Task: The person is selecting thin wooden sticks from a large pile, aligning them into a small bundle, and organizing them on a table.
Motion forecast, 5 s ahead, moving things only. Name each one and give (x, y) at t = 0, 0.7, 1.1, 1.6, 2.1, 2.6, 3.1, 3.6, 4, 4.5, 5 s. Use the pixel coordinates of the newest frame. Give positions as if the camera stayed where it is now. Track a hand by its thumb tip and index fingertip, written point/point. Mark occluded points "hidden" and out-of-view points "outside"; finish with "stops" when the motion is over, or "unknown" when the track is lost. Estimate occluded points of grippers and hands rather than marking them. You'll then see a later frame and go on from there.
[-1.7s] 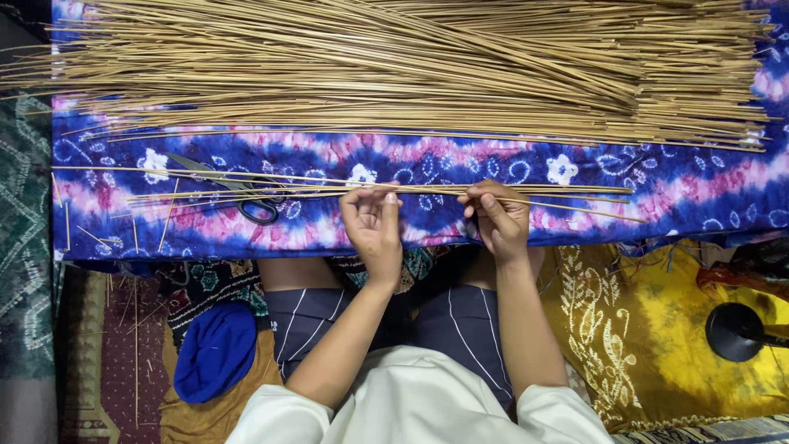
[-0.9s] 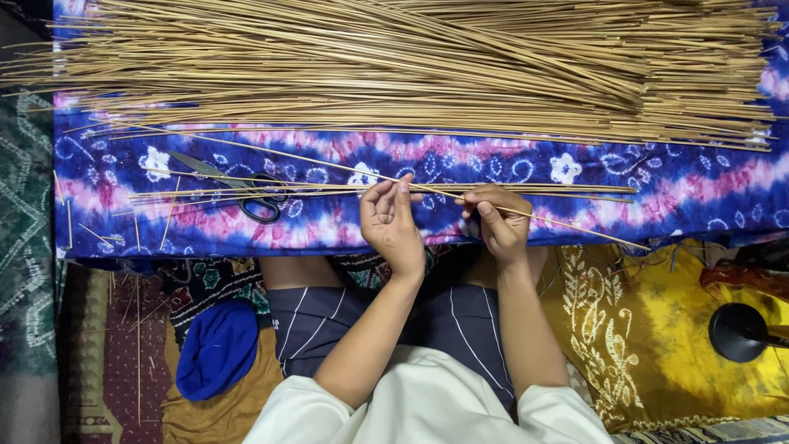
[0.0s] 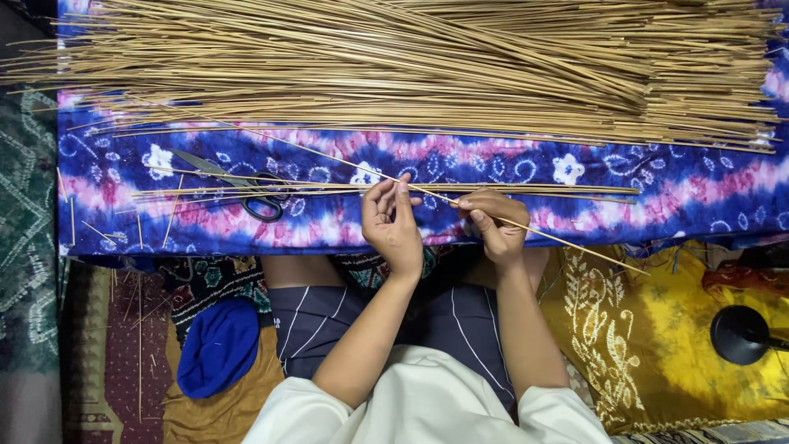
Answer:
thin wooden stick: (380, 174) (379, 173) (379, 171) (379, 172) (378, 175) (340, 187) (333, 217) (346, 210) (345, 215) stops
left hand: (403, 181)/(392, 181) (403, 181)/(390, 181) (403, 181)/(391, 180) (403, 180)/(393, 180) (403, 180)/(394, 182) (397, 187)/(405, 187) (418, 211)/(420, 206) (402, 200)/(412, 202) (412, 215)/(411, 209) (413, 214)/(401, 212) (416, 216)/(399, 215)
right hand: (472, 209)/(460, 208) (472, 210)/(460, 207) (472, 210)/(459, 209) (474, 209)/(461, 208) (480, 208)/(465, 205) (495, 204)/(482, 200) (500, 198)/(485, 199) (493, 203)/(477, 202) (492, 196)/(478, 197) stops

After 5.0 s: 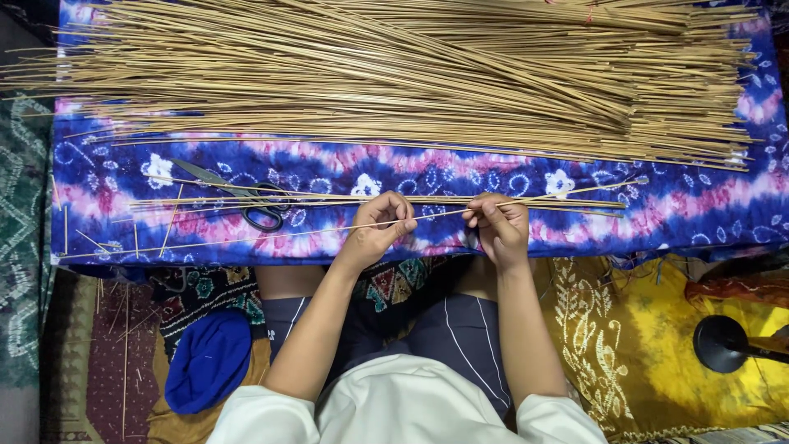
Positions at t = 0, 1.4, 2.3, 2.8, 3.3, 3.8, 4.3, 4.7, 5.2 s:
thin wooden stick: (350, 227) (353, 230) (353, 229) (355, 211) (356, 210) (351, 219) (349, 214) (357, 213) (348, 198)
left hand: (419, 225)/(402, 225) (419, 224)/(394, 227) (419, 224)/(394, 228) (409, 217)/(405, 208) (403, 208)/(405, 208) (392, 209)/(403, 211) (395, 214)/(406, 203) (401, 212)/(406, 206) (397, 202)/(402, 199)

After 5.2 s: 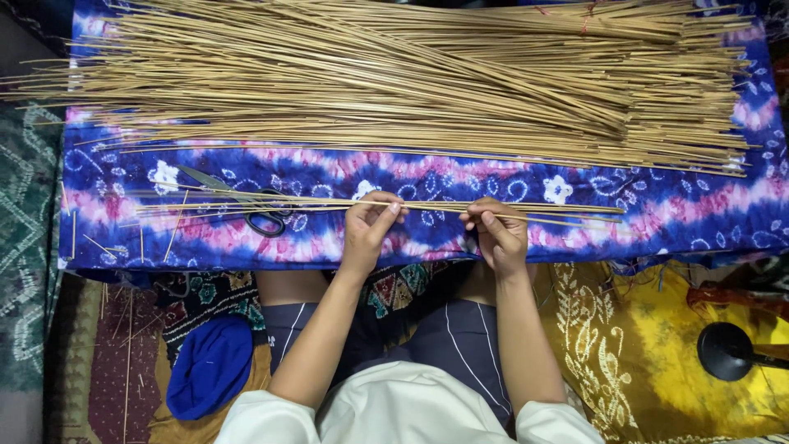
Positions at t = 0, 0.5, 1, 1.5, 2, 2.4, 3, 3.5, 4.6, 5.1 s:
left hand: (397, 205)/(403, 202) (405, 199)/(426, 197) (401, 204)/(436, 185) (397, 205)/(436, 187) (398, 205)/(433, 196) (398, 205)/(431, 191) (396, 208)/(430, 194) (399, 209)/(430, 195) (391, 211)/(393, 205) (363, 202)/(367, 202)
right hand: (488, 214)/(472, 210) (492, 212)/(475, 207) (493, 211)/(477, 206) (493, 211)/(478, 206) (492, 211)/(477, 207) (490, 212)/(476, 207) (490, 214)/(474, 210) (489, 214)/(474, 211) (487, 210)/(472, 207) (478, 211)/(480, 188)

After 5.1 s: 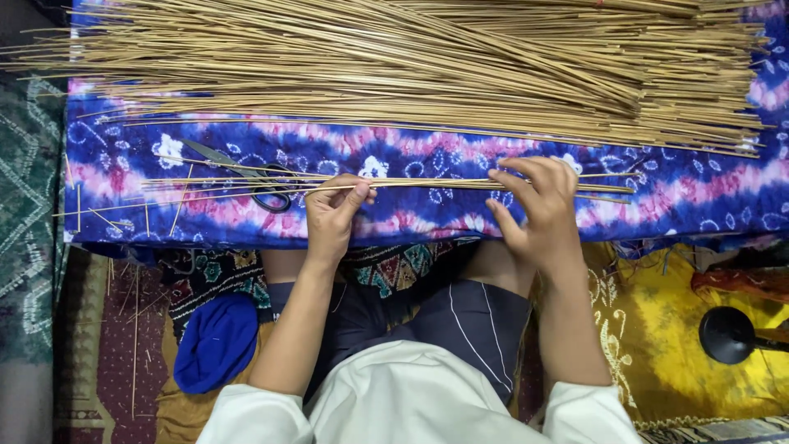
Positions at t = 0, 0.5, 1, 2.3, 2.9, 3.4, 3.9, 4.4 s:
left hand: (367, 185)/(370, 185) (380, 187)/(386, 160) (379, 173)/(377, 156) (389, 171)/(379, 175) (413, 111)/(411, 111) (424, 112)/(418, 115) (419, 114)/(413, 109) (399, 153)/(401, 151)
right hand: (485, 197)/(488, 172) (509, 180)/(507, 179) (525, 180)/(519, 176) (526, 176)/(522, 168) (482, 116)/(484, 108) (478, 109)/(483, 106) (497, 115)/(497, 113) (507, 162)/(493, 138)

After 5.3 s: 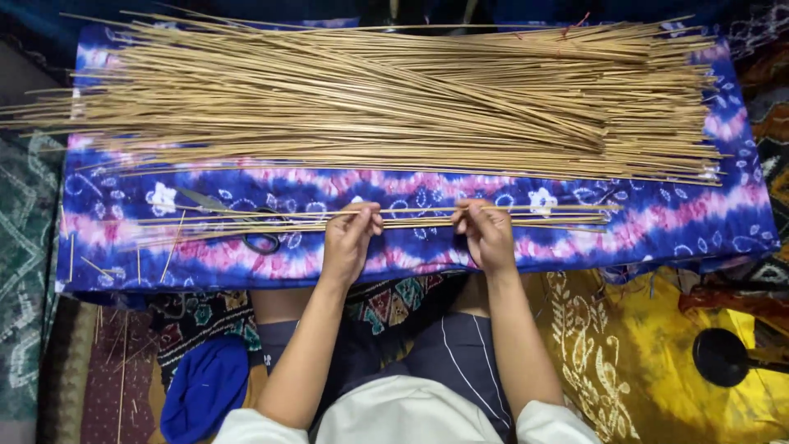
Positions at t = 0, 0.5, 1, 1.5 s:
right hand: (474, 206)/(460, 203) (475, 210)/(461, 207) (493, 201)/(476, 200) (497, 203)/(485, 201)

